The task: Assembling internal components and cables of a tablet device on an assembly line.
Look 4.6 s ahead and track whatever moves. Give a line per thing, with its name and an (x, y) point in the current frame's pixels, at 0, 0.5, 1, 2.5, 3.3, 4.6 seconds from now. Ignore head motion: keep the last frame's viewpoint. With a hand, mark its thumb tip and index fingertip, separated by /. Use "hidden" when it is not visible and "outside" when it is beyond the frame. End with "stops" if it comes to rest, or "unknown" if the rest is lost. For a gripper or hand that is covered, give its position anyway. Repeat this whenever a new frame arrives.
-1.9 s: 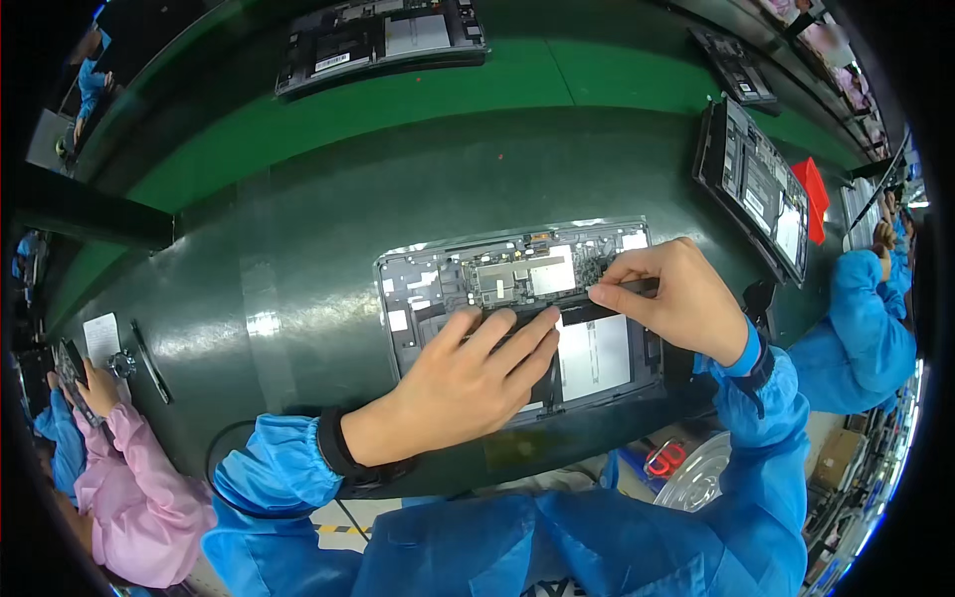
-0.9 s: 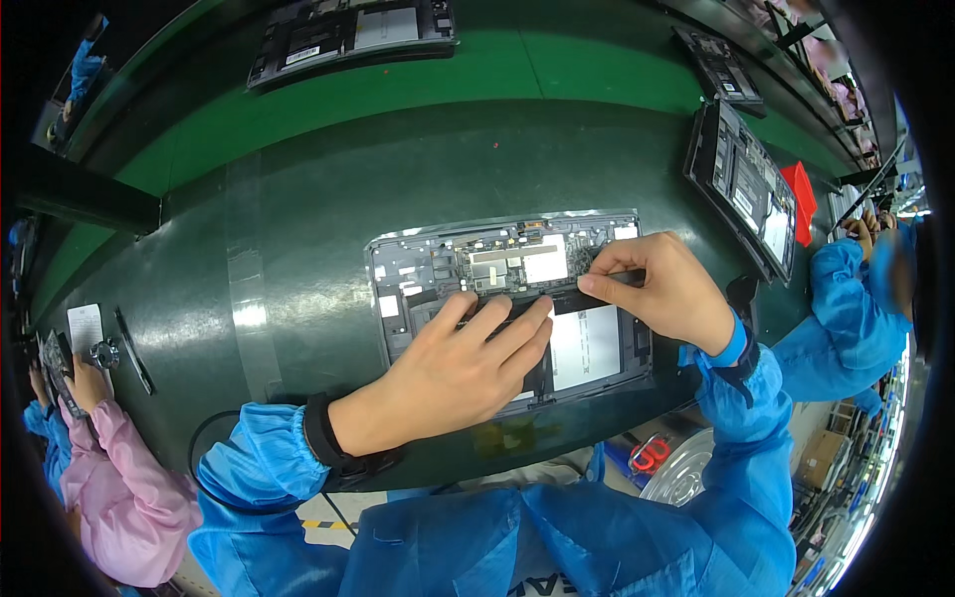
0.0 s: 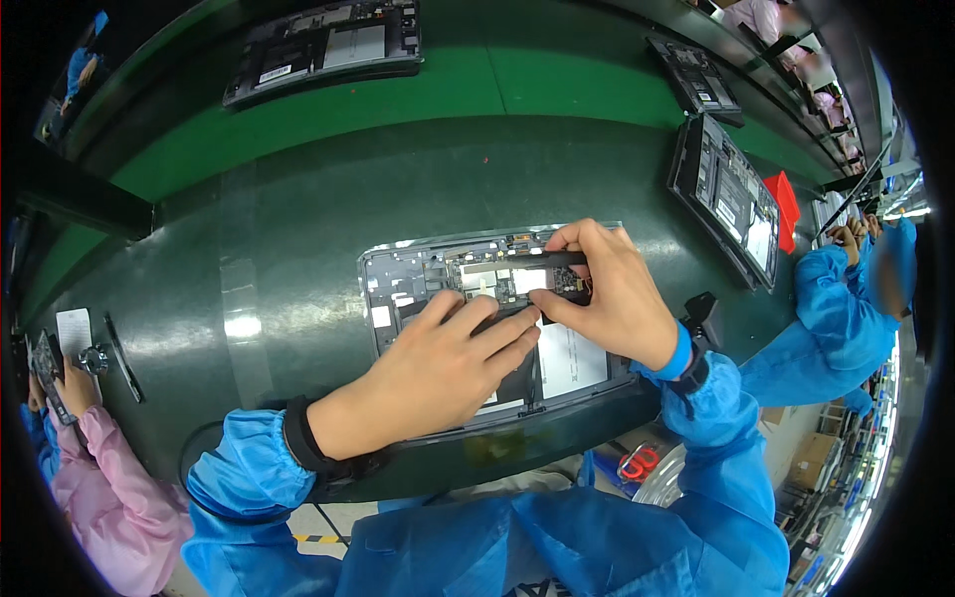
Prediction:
black tweezers: (545, 260) (578, 351) (572, 351) (610, 444) (621, 482) (602, 367)
left hand: (485, 372)/(525, 333) (491, 372)/(531, 331) (494, 373)/(530, 331) (513, 482)/(514, 455) (503, 472)/(520, 442) (494, 413)/(525, 377)
right hand: (539, 290)/(559, 250) (579, 320)/(544, 294) (583, 309)/(548, 289) (577, 452)/(593, 436) (586, 458)/(594, 450) (578, 381)/(584, 356)

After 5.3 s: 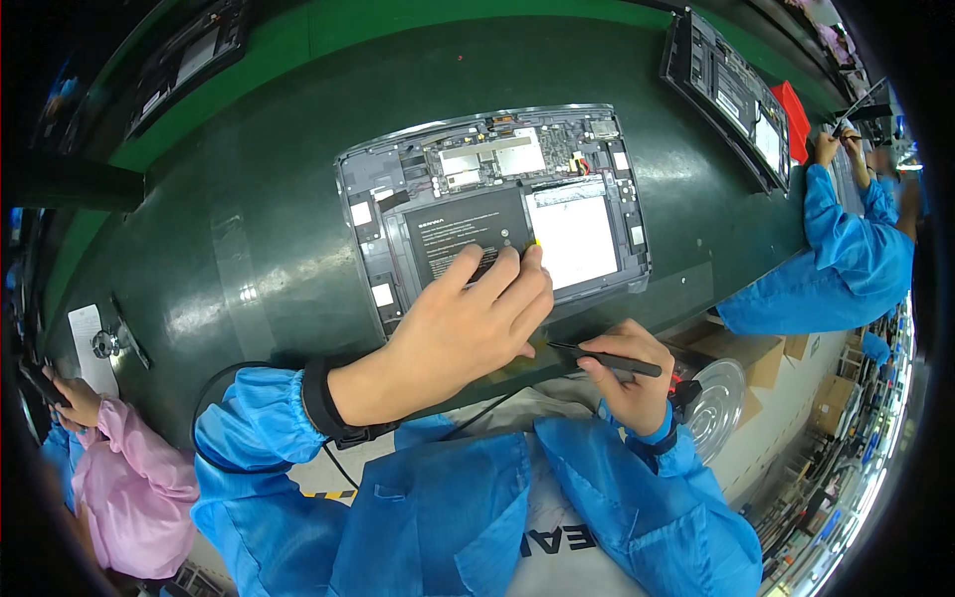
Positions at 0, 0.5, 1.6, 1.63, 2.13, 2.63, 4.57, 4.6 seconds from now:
open tablet with exposed battery: (492, 221) (492, 221) (492, 221) (492, 221) (492, 221) (493, 217) outside outside
black tweezers: (609, 360) (641, 380) (584, 99) (584, 100) (591, 96) (591, 110) hidden hidden
left hand: (518, 351)/(534, 281) (518, 347)/(538, 269) (562, 254)/(581, 196) (562, 255)/(581, 196) (561, 256)/(583, 187) (385, 258)/(318, 192) outside outside
right hand: (577, 361)/(585, 345) (608, 378)/(619, 358) (579, 114)/(587, 43) (579, 114)/(587, 42) (588, 108)/(604, 38) (585, 124)/(593, 77) (740, 302)/(765, 232) (733, 403)/(755, 356)

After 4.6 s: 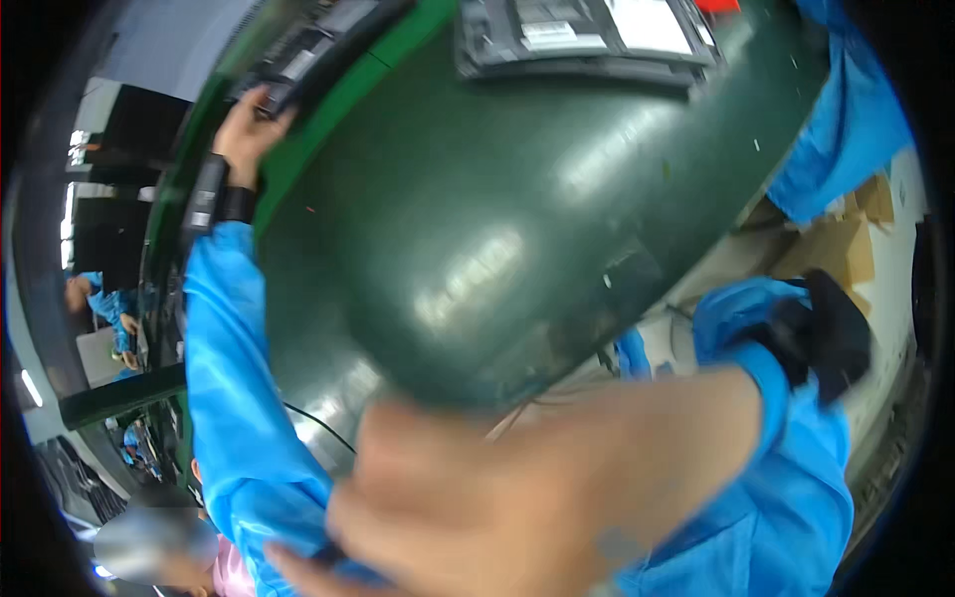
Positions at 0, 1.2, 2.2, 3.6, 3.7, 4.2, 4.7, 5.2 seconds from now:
open tablet with exposed battery: (318, 42) (176, 239) stops
open tablet with exposed battery: (589, 22) (426, 268) (377, 272) stops
black tweezers: hidden (569, 225) (423, 230) (432, 230) stops
left hand: (278, 95)/(283, 103) (398, 388)/(335, 336) (429, 322)/(412, 278) (429, 323)/(422, 279) stops
right hand: (400, 530)/(345, 501) (557, 239)/(561, 235) (437, 219)/(430, 203) unknown

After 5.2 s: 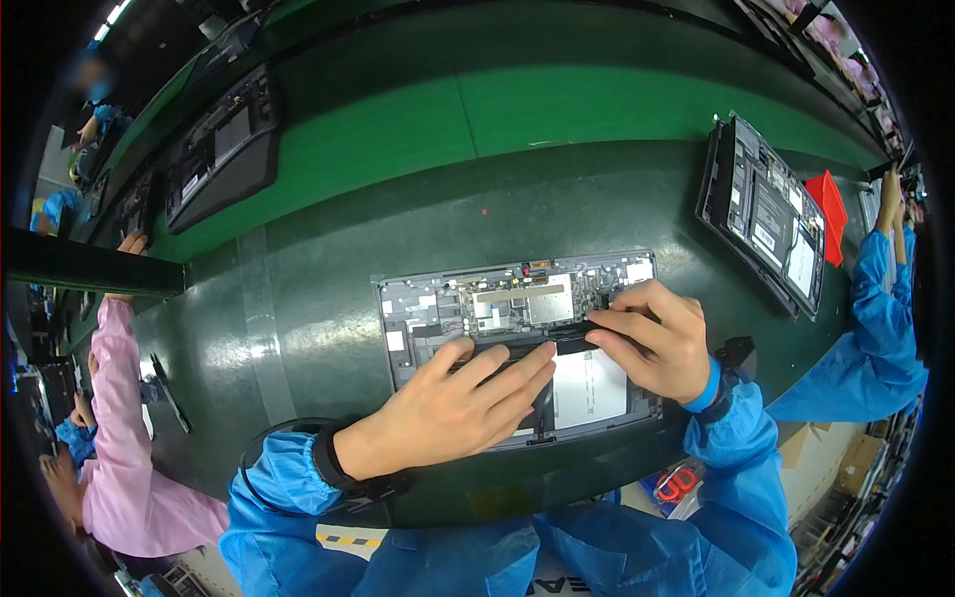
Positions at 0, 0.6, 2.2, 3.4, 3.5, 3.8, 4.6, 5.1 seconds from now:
black tweezers: (576, 324) (576, 324) hidden (613, 312) (612, 312) (614, 302) (617, 290) (602, 240)
left hand: (517, 407)/(544, 365) (517, 406)/(540, 368) (516, 404)/(536, 366) (523, 394)/(541, 346) (522, 393)/(541, 345) (522, 381)/(547, 341) (524, 379)/(546, 334) (524, 373)/(545, 328)

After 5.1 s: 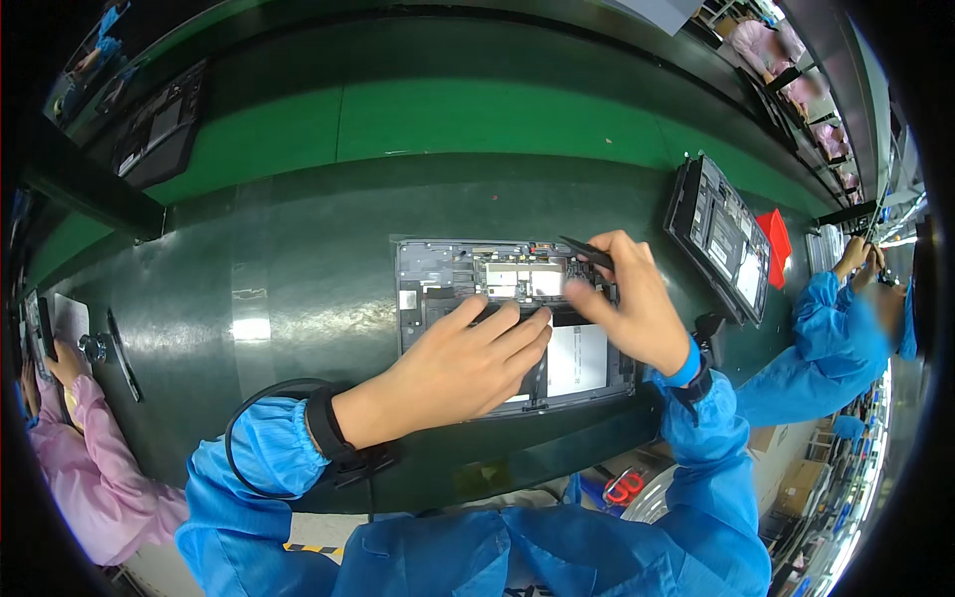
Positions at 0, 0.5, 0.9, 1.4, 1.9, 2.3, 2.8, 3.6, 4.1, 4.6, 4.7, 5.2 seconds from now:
black tweezers: (591, 254) (593, 341) (582, 348) (573, 354) (586, 516) (579, 467) (574, 498) (619, 375) (603, 370) (588, 465) (579, 468) (573, 467)
left hand: (514, 372)/(537, 330) (516, 368)/(535, 329) (516, 365)/(538, 326) (529, 373)/(553, 331) (519, 513)/(519, 505) (481, 512)/(496, 485) (473, 506)/(492, 476) (508, 426)/(540, 378) (509, 423)/(537, 376) (473, 465)/(534, 371) (469, 468)/(534, 371) (492, 474)/(533, 370)
right hand: (571, 285)/(591, 256) (580, 312)/(569, 297) (572, 322)/(556, 300) (581, 361)/(569, 309) (537, 523)/(558, 502) (545, 469)/(559, 456) (540, 476)/(547, 469) (596, 373)/(604, 358) (577, 370)/(588, 355) (556, 466)/(568, 449) (546, 472)/(559, 455) (541, 469)/(549, 457)

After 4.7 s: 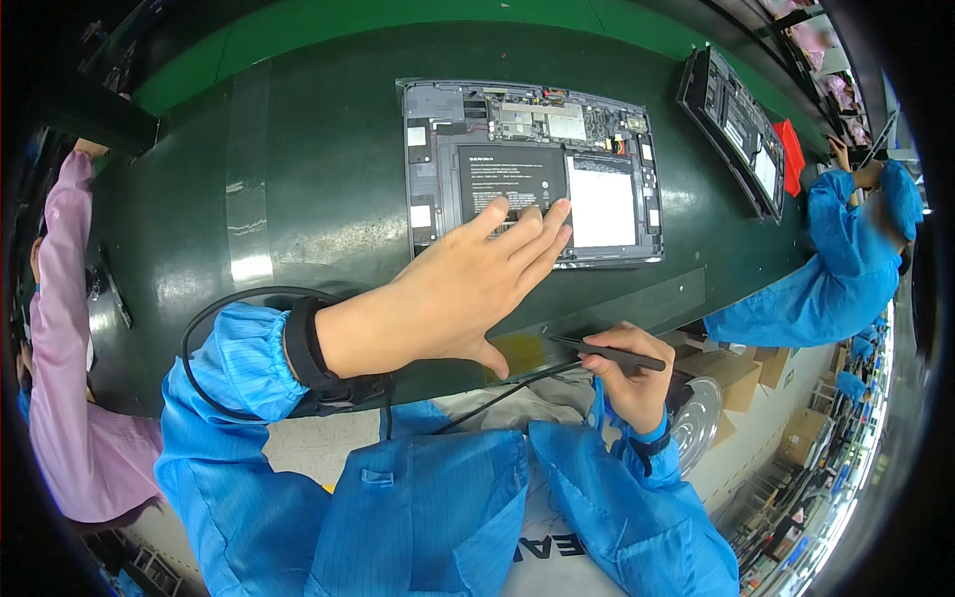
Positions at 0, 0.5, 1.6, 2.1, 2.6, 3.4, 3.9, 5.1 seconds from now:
black tweezers: (612, 352) (605, 351) (618, 390) (631, 337) (605, 340) (748, 197) (631, 90) (616, 85)
small yellow tape piece: hidden hidden hidden hidden hidden (690, 177) (600, 139) (616, 148)
left hand: (489, 358)/(557, 232) (516, 362)/(555, 230) (507, 351)/(552, 231) (505, 339)/(547, 238) unknown
right hand: (576, 359)/(589, 338) (570, 355)/(578, 340) (582, 376)/(592, 361) (602, 343)/(619, 328) (571, 343)/(590, 331) (747, 206)/(751, 186) (632, 89)/(641, 53) (609, 103)/(623, 45)

